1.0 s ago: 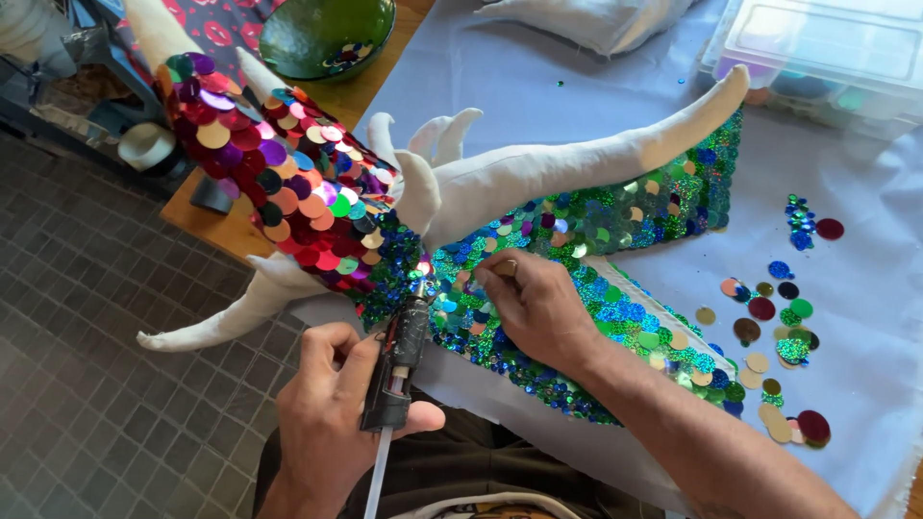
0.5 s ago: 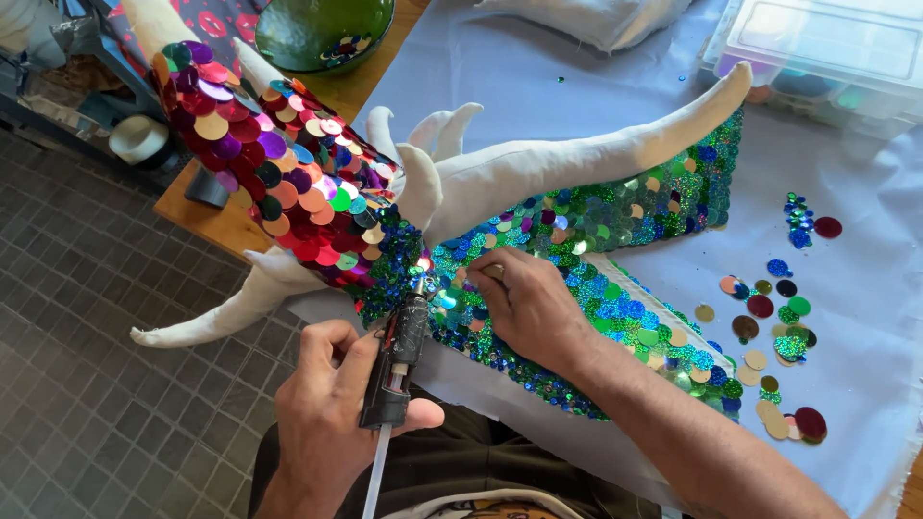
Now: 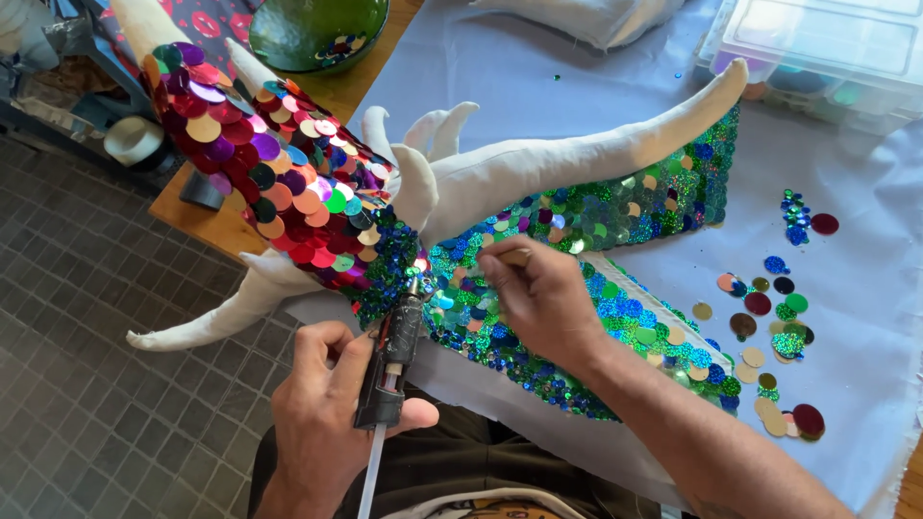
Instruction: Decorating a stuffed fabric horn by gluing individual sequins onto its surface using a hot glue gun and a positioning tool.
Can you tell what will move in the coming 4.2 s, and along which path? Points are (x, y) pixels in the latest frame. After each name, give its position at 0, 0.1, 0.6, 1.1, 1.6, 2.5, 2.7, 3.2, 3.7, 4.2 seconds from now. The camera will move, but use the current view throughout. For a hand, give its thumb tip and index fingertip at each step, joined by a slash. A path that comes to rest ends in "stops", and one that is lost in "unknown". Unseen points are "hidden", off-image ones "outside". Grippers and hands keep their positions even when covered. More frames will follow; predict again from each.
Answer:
black hot glue gun: (394, 360) (394, 362) (392, 363) (391, 363) (388, 366) (380, 363) (378, 368) (426, 436) outside (445, 476)
thin wooden positioning stick with white tip: (511, 258) (506, 262) (483, 273) (527, 249) (467, 262) (473, 262) (476, 262) (685, 271) (783, 341) (763, 438)
left hand: (429, 423)/(372, 343) (429, 423)/(372, 342) (429, 428)/(373, 346) (428, 424)/(373, 343) (425, 427)/(371, 349) (420, 422)/(367, 345) (418, 432)/(365, 351) (446, 491)/(407, 401) outside outside/(434, 460)
right hand: (487, 263)/(483, 262) (482, 268)/(480, 270) (468, 276)/(464, 275) (496, 252)/(488, 258) (455, 269)/(462, 265) (460, 265)/(465, 263) (466, 274)/(473, 269) (749, 323)/(777, 334) (808, 371)/(816, 363) (734, 430)/(728, 402)

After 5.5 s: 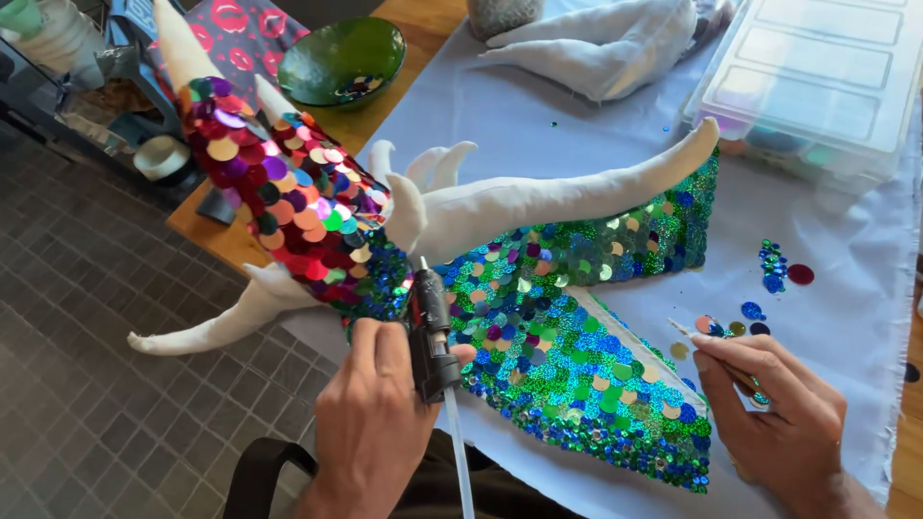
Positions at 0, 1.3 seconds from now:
left hand: (473, 353)/(401, 358) (445, 340)/(391, 351)

